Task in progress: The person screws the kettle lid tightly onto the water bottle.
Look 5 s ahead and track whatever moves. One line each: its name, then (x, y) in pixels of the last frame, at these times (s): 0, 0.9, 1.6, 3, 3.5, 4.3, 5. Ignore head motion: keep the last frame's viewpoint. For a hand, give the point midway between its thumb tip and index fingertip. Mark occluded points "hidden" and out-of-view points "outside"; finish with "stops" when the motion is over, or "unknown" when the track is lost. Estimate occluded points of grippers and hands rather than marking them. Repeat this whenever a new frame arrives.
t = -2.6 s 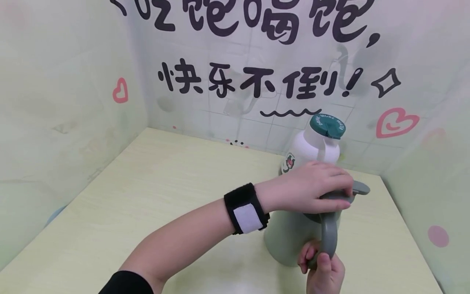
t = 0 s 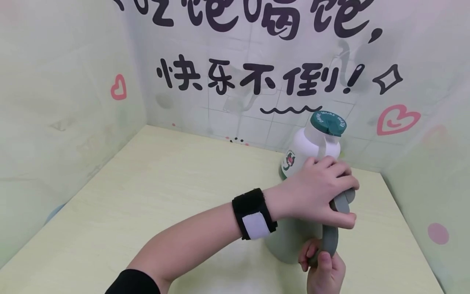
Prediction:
grey-green thermos kettle with handle: (300, 228) (299, 228) (298, 242) (298, 231) (300, 237) (298, 226) (298, 251)
left hand: (347, 204) (352, 188) (335, 197) (341, 197) (339, 192) (343, 200) (348, 191)

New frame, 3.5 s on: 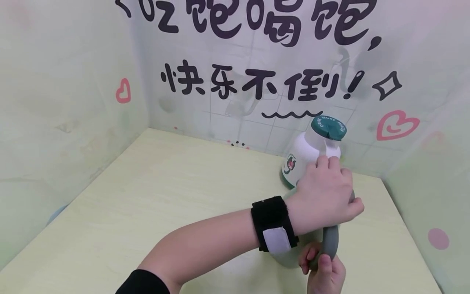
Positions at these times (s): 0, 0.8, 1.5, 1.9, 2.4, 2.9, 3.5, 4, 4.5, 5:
grey-green thermos kettle with handle: (300, 239) (299, 228) (298, 252) (301, 246) (301, 229) (300, 227) (299, 237) (301, 242) (300, 226) (299, 226)

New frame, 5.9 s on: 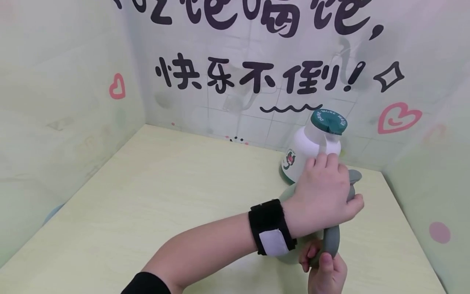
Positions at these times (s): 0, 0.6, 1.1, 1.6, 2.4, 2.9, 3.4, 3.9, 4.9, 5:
grey-green thermos kettle with handle: (300, 240) (300, 224) (299, 224) (298, 240) (301, 243) (299, 227) (299, 224) (298, 228) (299, 240) (299, 240)
left hand: (340, 191) (344, 194) (345, 199) (347, 207) (354, 205) (349, 211) (343, 214) (355, 214) (342, 199) (341, 199)

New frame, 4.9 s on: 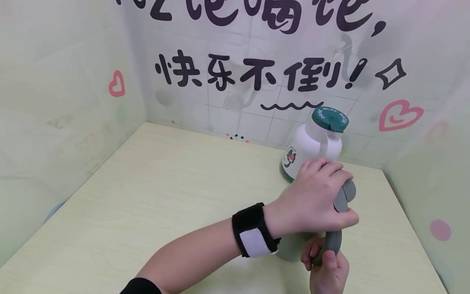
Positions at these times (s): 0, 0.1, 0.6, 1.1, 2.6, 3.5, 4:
grey kettle lid: (333, 184) (333, 184) (333, 184) (333, 183) (332, 184) (329, 179) (315, 148)
grey-green thermos kettle with handle: (300, 238) (300, 237) (300, 238) (300, 239) (303, 220) (300, 216) (291, 191)
left hand: (343, 197) (343, 197) (342, 198) (343, 198) (285, 202) (282, 200) (270, 175)
right hand: (312, 248) (312, 248) (312, 248) (312, 248) (312, 250) (309, 245) (293, 216)

